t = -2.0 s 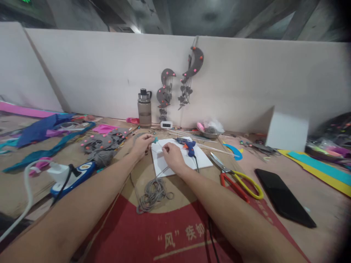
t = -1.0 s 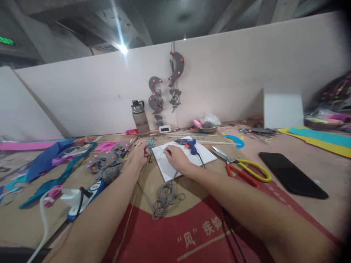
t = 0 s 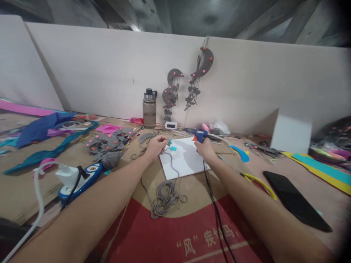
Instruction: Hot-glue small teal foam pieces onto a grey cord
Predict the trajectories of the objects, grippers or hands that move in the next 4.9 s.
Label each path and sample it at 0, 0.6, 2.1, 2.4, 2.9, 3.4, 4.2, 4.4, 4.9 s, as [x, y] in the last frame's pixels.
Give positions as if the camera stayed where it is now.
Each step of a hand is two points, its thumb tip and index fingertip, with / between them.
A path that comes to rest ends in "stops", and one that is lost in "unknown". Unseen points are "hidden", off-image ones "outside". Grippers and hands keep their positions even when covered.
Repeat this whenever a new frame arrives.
blue hot glue gun: [199, 136] hidden [182, 142] [182, 142] [183, 142] [188, 144] [199, 147] [201, 148] hidden
small teal foam piece: [169, 142] [165, 138] [165, 140] [165, 140] [165, 139] [165, 139] [178, 137] [181, 139] [181, 142]
left hand: [171, 141]/[168, 141] [164, 137]/[162, 138] [166, 138]/[163, 138] [165, 138]/[163, 138] [166, 138]/[163, 138] [166, 137]/[163, 138] [175, 137]/[175, 138] [178, 139]/[177, 139] [182, 140]/[177, 140]

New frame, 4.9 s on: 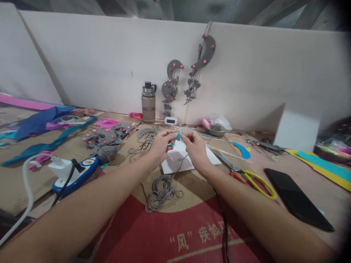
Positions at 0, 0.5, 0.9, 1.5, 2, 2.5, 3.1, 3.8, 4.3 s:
left hand: [179, 135]/[175, 134] [180, 135]/[176, 137] [180, 137]/[177, 138] [181, 138]/[177, 139] [182, 138]/[180, 138] [180, 141]/[179, 142] stops

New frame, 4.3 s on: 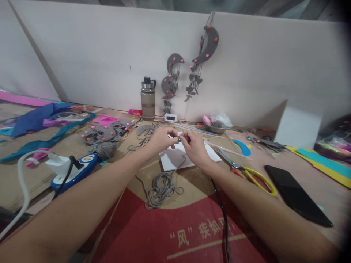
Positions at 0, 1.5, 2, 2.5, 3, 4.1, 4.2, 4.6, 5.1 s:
blue hot glue gun: hidden [192, 139] [196, 128] [187, 122] [182, 127] stops
small teal foam piece: [179, 138] [161, 122] [164, 123] stops
left hand: [179, 140]/[179, 140] [160, 119]/[158, 120] [164, 121]/[162, 122] [165, 121]/[163, 122] stops
right hand: [181, 137]/[180, 139] [193, 146]/[198, 146] [195, 136]/[196, 136] [184, 135]/[183, 129] [180, 138]/[180, 134] stops

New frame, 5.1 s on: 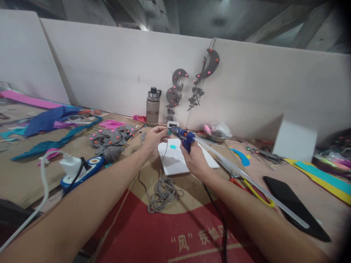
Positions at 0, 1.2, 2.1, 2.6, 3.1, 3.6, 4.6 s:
blue hot glue gun: [185, 136] [185, 136] [185, 137] [185, 137] [195, 135] [193, 147] hidden
small teal foam piece: [169, 131] [169, 132] [170, 132] [170, 132] [169, 132] [175, 135] [184, 140]
left hand: [170, 130]/[168, 131] [170, 129]/[167, 131] [170, 130]/[168, 131] [171, 131]/[168, 132] [168, 130]/[166, 131] [174, 135]/[176, 134] [183, 140]/[183, 139]
right hand: [182, 146]/[181, 140] [182, 146]/[182, 141] [182, 146]/[181, 139] [182, 146]/[181, 141] [190, 142]/[190, 141] [193, 148]/[199, 154] [185, 141]/[185, 142]

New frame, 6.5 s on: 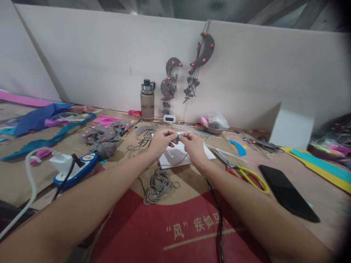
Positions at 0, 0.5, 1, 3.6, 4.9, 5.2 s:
small teal foam piece: [179, 136] [177, 143] [177, 142] [176, 141] [161, 129] [163, 128]
left hand: [178, 135]/[177, 137] [178, 138]/[177, 141] [179, 140]/[176, 143] [177, 138]/[176, 138] [160, 126]/[158, 127] [162, 126]/[160, 127]
right hand: [179, 136]/[180, 138] [179, 141]/[179, 143] [178, 143]/[178, 145] [179, 140]/[179, 141] [187, 141]/[193, 142] [188, 146]/[196, 148]

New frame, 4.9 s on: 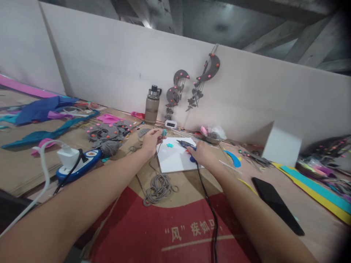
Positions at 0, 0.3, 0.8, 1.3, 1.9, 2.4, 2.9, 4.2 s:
blue hot glue gun: [189, 147] [190, 147] [193, 131] [189, 134] [184, 137] stops
right hand: [188, 147]/[193, 148] [188, 152]/[195, 155] [189, 141]/[192, 137] unknown

